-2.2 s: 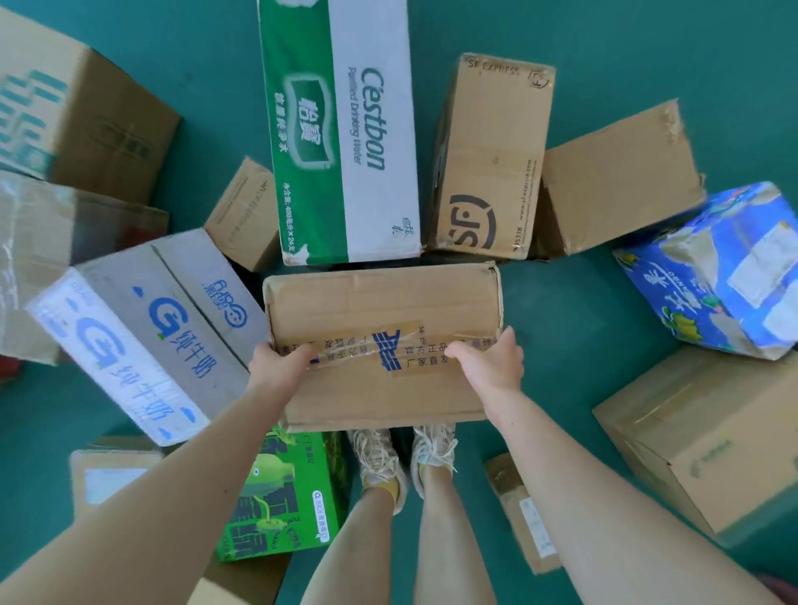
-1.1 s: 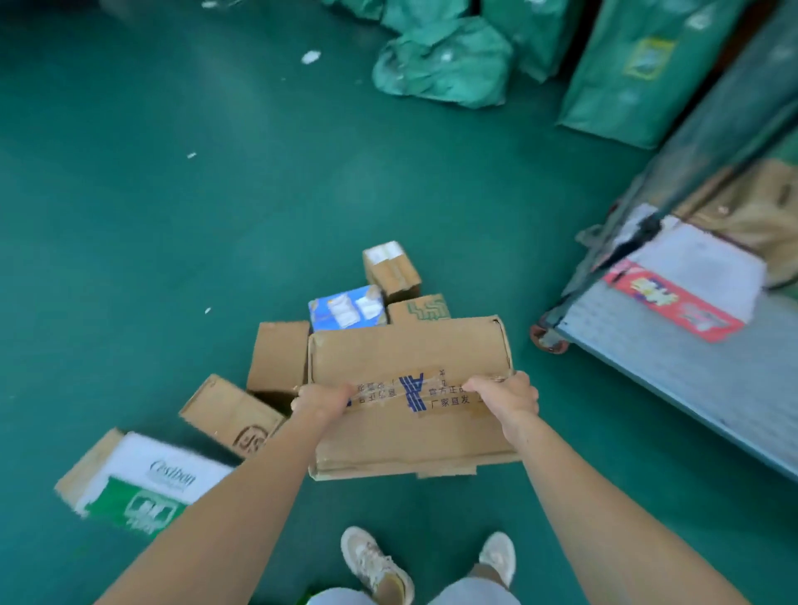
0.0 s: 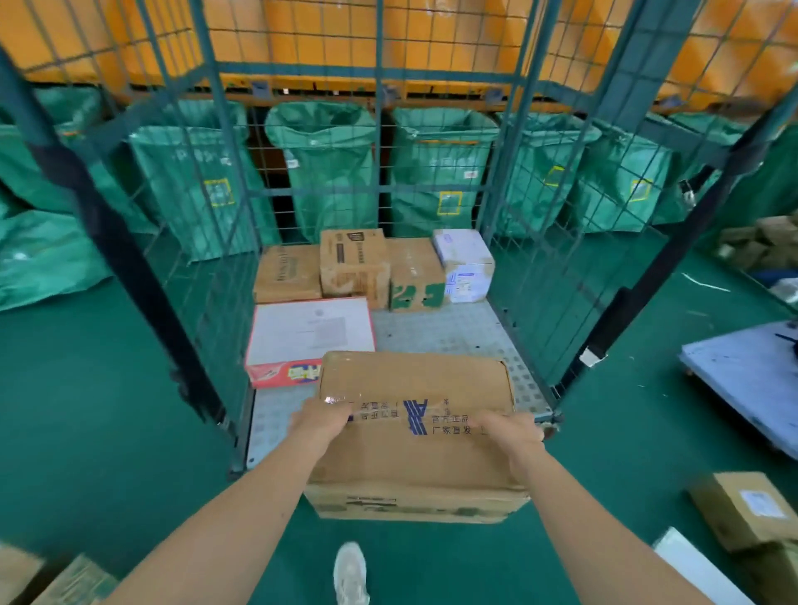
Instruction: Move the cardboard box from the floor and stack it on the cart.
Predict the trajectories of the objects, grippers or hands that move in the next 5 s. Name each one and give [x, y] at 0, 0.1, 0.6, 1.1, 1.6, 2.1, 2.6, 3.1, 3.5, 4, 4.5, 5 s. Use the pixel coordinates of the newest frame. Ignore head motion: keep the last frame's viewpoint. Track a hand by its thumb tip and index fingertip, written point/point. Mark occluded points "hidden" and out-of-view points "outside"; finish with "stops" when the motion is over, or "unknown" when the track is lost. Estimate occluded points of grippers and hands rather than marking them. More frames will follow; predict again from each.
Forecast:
brown cardboard box with blue-printed tape: [418, 430] [427, 405] [432, 312] [433, 273] [417, 286] [398, 294] [397, 292] [398, 273] [398, 273] [398, 273] hidden hidden
left hand: [355, 403]/[334, 415] [367, 379]/[361, 386] [386, 294]/[366, 304] [404, 276]/[395, 288] [412, 308]/[415, 319] [405, 315]/[407, 316] [403, 317]/[401, 336] [380, 295]/[382, 299] [346, 308]/[345, 316] [247, 397]/[249, 400] [227, 585]/[230, 578] outside
right hand: [460, 420]/[501, 421] [466, 396]/[503, 402] [473, 309]/[496, 316] [454, 264]/[474, 272] [423, 269]/[425, 266] [392, 282]/[388, 273] [393, 289]/[387, 285] [398, 285]/[395, 280] [367, 299]/[363, 297] [282, 361]/[260, 360] [216, 489]/[167, 500] outside

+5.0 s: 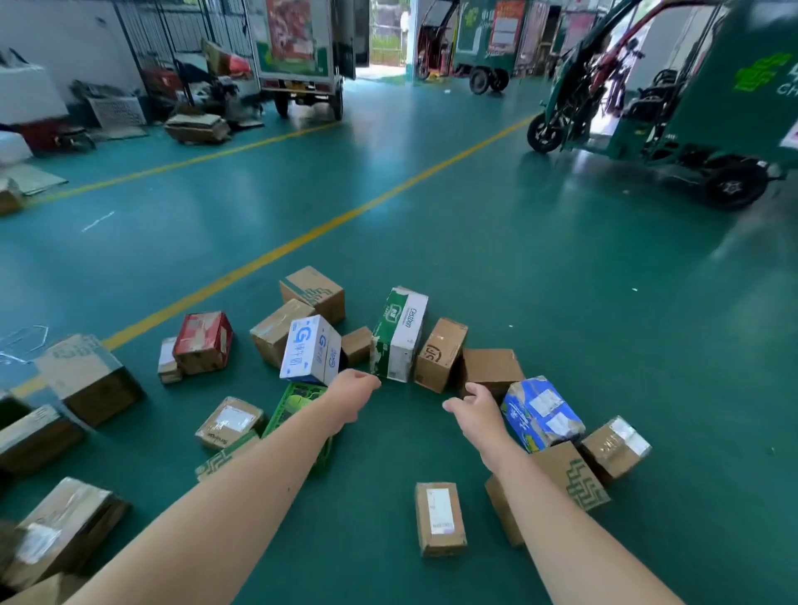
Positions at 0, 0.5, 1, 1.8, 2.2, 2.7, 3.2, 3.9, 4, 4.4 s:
green and white Cestbon water carton: [399, 333] [399, 333] [399, 333] [399, 333] [399, 333] [405, 327] [403, 310] [440, 280] [454, 281] [509, 335]
left hand: [375, 380]/[373, 380] [373, 289]/[373, 288] [373, 249]/[375, 247] [364, 243]/[364, 236] [378, 297]/[374, 303] [384, 326]/[378, 329] [397, 285]/[389, 295] [435, 231]/[424, 240] [452, 229]/[441, 239] [518, 270]/[507, 277]
right hand: [443, 402]/[465, 384] [423, 292]/[434, 287] [414, 237]/[421, 235] [402, 236]/[406, 238] [409, 300]/[410, 301] [408, 333]/[411, 336] [419, 292]/[419, 295] [461, 241]/[459, 246] [476, 243]/[474, 249] [533, 299]/[531, 308]

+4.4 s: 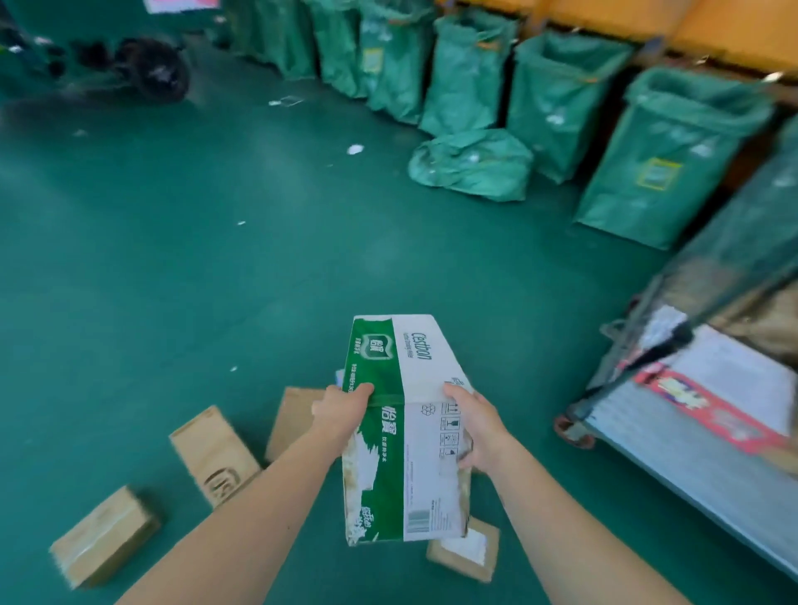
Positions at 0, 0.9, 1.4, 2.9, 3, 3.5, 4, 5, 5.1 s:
green and white Cestbon water carton: [405, 422] outside outside outside outside outside outside outside outside
left hand: [369, 382]/[347, 396] outside outside outside outside outside outside outside outside
right hand: [445, 392]/[445, 397] outside outside outside outside outside outside outside outside

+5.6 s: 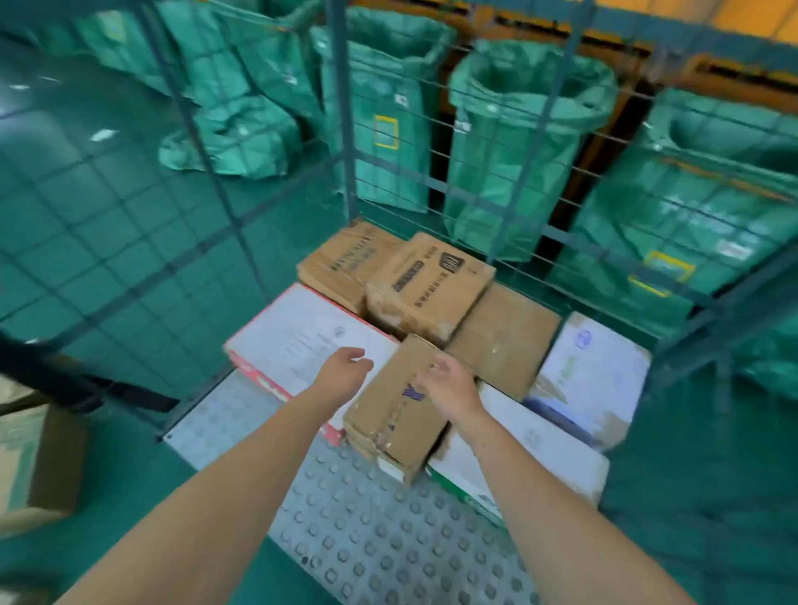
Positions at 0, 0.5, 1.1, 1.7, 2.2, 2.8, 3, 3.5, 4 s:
left hand: [368, 365]/[363, 357] [34, 515]/[48, 495] outside outside unknown
right hand: [416, 378]/[430, 359] [148, 469]/[157, 433] outside outside unknown

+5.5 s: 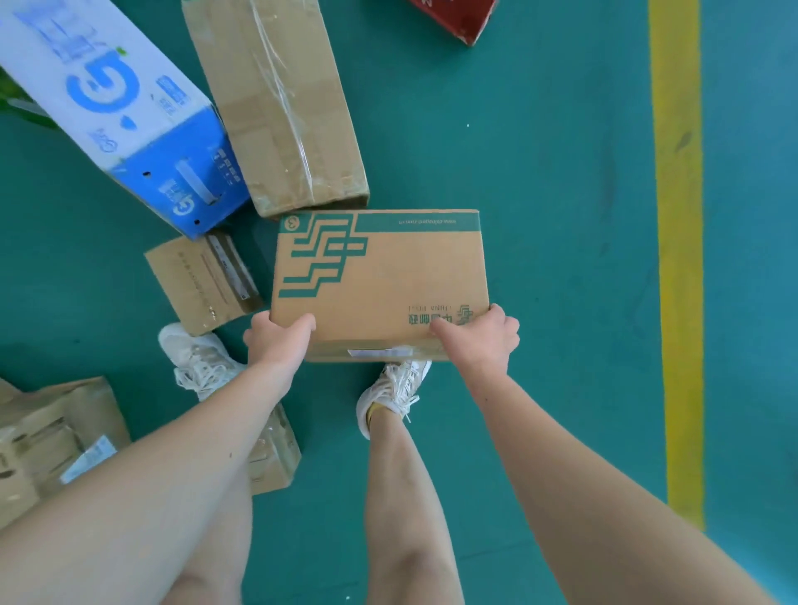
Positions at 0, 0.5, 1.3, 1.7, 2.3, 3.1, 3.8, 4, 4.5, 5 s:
brown postal box with green pattern and shipping label: [379, 284] [261, 262] hidden hidden hidden hidden hidden hidden hidden hidden
left hand: [308, 322]/[287, 315] outside unknown
right hand: [437, 324]/[476, 317] [377, 269]/[556, 200] unknown

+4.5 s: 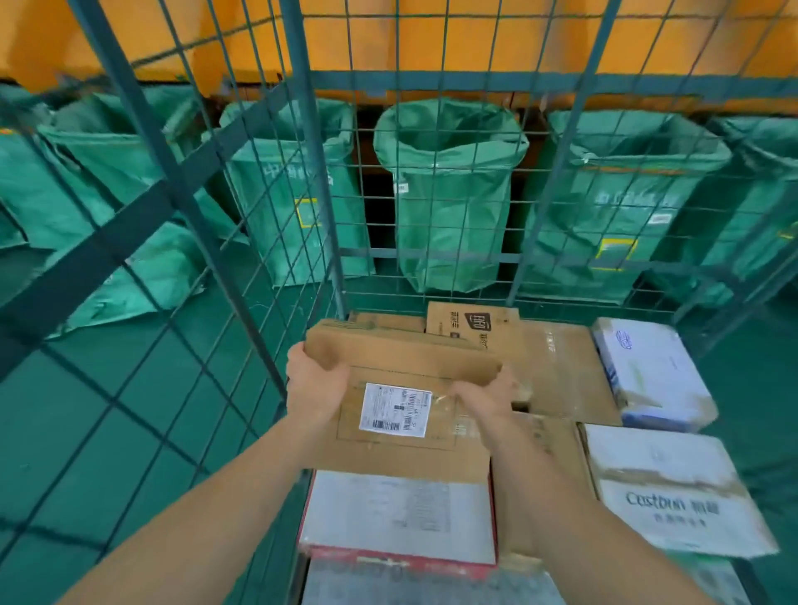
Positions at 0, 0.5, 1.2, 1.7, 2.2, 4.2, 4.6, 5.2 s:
brown postal box with green pattern and shipping label: [399, 402] [389, 338] [401, 316] [392, 313] [399, 294] [368, 321] [364, 328] [364, 328]
left hand: [345, 362]/[305, 345] [358, 297]/[331, 285] [378, 280]/[373, 268] [364, 279]/[362, 259] [381, 268]/[339, 255] [345, 348]/[322, 336] unknown
right hand: [441, 392]/[491, 363] [418, 333]/[456, 312] [428, 318]/[453, 305] [430, 300]/[457, 291] [421, 279]/[447, 284] [382, 360]/[397, 324] [401, 364]/[420, 336] [559, 454]/[567, 437]

